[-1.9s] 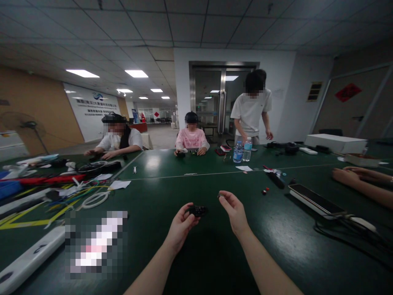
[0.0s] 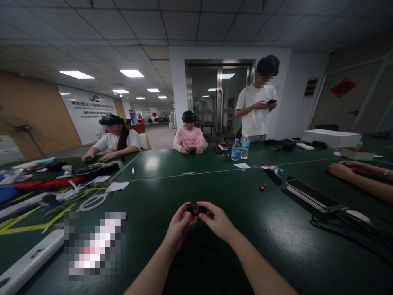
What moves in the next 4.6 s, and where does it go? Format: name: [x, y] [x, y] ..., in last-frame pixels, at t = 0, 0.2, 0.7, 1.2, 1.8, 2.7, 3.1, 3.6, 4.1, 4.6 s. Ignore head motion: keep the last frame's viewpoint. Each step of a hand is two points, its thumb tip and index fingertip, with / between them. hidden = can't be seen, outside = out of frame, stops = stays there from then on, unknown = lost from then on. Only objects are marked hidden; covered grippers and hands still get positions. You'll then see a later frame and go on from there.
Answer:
small black electronic device: [196, 210] [195, 209] [193, 208] [190, 211] [190, 210] [190, 211] [191, 211] [191, 212] [189, 210] [187, 209]
tiny dark square component: [195, 209] [195, 208] [194, 208] [192, 211] [192, 210] [193, 208] [193, 207] [193, 207] [202, 206] [212, 197]
left hand: [192, 214]/[190, 204] [191, 213]/[189, 203] [185, 207]/[197, 208] [181, 206]/[196, 207] [183, 207]/[195, 206] [184, 208]/[194, 207] [185, 208]/[196, 208] [185, 208]/[195, 208] [183, 207]/[193, 205] [181, 206]/[191, 203]
right hand: [200, 215]/[196, 204] [200, 214]/[197, 203] [200, 214]/[197, 204] [198, 218]/[194, 206] [199, 216]/[195, 204] [197, 221]/[193, 209] [198, 221]/[194, 212] [198, 220]/[194, 213] [202, 209]/[202, 204] [211, 200]/[211, 196]

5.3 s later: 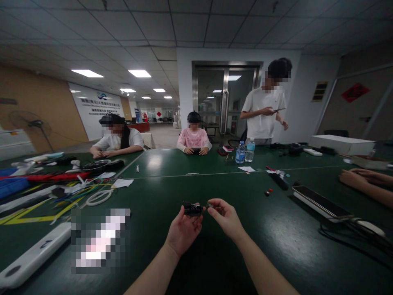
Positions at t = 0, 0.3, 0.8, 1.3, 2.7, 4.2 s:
tiny dark square component: [209, 206] [198, 209] [197, 210] [201, 208] [201, 211] [201, 212]
left hand: [186, 206]/[197, 205] [189, 208]/[199, 208] [189, 208]/[198, 208] [194, 214]/[199, 204] [198, 215]/[195, 205] [198, 217]/[196, 205]
right hand: [208, 209]/[207, 203] [201, 217]/[199, 210] [202, 219]/[197, 210] [205, 215]/[203, 203] [206, 215]/[203, 206] [204, 219]/[201, 214]

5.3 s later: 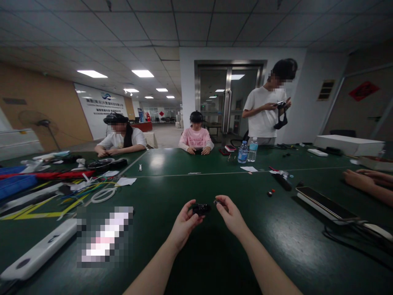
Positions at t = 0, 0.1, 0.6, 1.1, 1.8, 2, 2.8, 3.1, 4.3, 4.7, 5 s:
tiny dark square component: [216, 202] [218, 200] [219, 200] [221, 202] [209, 212] [205, 213] stops
right hand: [217, 204]/[215, 198] [220, 202]/[217, 196] [219, 203]/[216, 196] [220, 204]/[218, 197] [210, 216]/[208, 211] [207, 219]/[204, 213] [211, 218]/[206, 207] stops

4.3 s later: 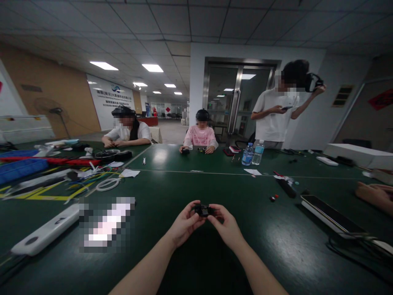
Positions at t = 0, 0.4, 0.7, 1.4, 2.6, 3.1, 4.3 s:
tiny dark square component: [204, 211] [205, 211] [205, 211] [207, 212] [220, 203] [229, 197] [206, 212]
right hand: [210, 217]/[208, 206] [210, 217]/[208, 206] [210, 217]/[208, 207] [209, 218]/[207, 208] [222, 206]/[220, 201] [229, 202]/[230, 195] [207, 218]/[205, 212]

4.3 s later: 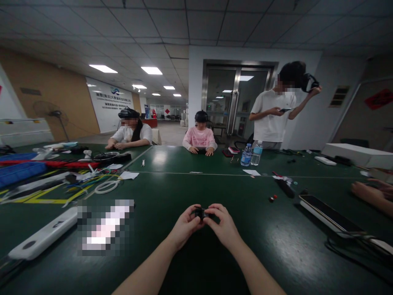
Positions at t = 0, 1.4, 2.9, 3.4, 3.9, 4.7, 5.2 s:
small black electronic device: [200, 214] [196, 214] [195, 213] [195, 214] [192, 226] stops
tiny dark square component: [204, 213] [199, 214] [201, 212] [212, 207] [213, 210] [222, 209] [213, 215]
left hand: [201, 218]/[200, 207] [193, 220]/[196, 208] [192, 220]/[195, 209] [192, 220]/[194, 208] [190, 234]/[193, 220] [189, 236]/[193, 220] [189, 237]/[193, 221]
right hand: [205, 219]/[204, 213] [205, 221]/[202, 210] [203, 215]/[202, 210] [212, 209]/[211, 204] [213, 214]/[212, 209] [222, 212]/[223, 207] [213, 219]/[213, 213]

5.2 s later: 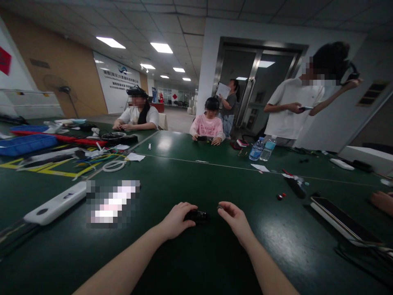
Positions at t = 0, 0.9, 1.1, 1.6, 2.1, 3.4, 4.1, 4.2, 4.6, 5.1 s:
tiny dark square component: [219, 206] [200, 218] [201, 217] [201, 218] [202, 218] [222, 206] [219, 209] [215, 211] [201, 217] [200, 219]
right hand: [220, 210]/[219, 204] [202, 225]/[198, 215] [204, 226]/[201, 209] [206, 225]/[202, 211] [203, 226]/[200, 215] [221, 210]/[221, 200] [219, 212]/[217, 205] [216, 215]/[215, 207] [203, 223]/[200, 217] [203, 226]/[199, 217]

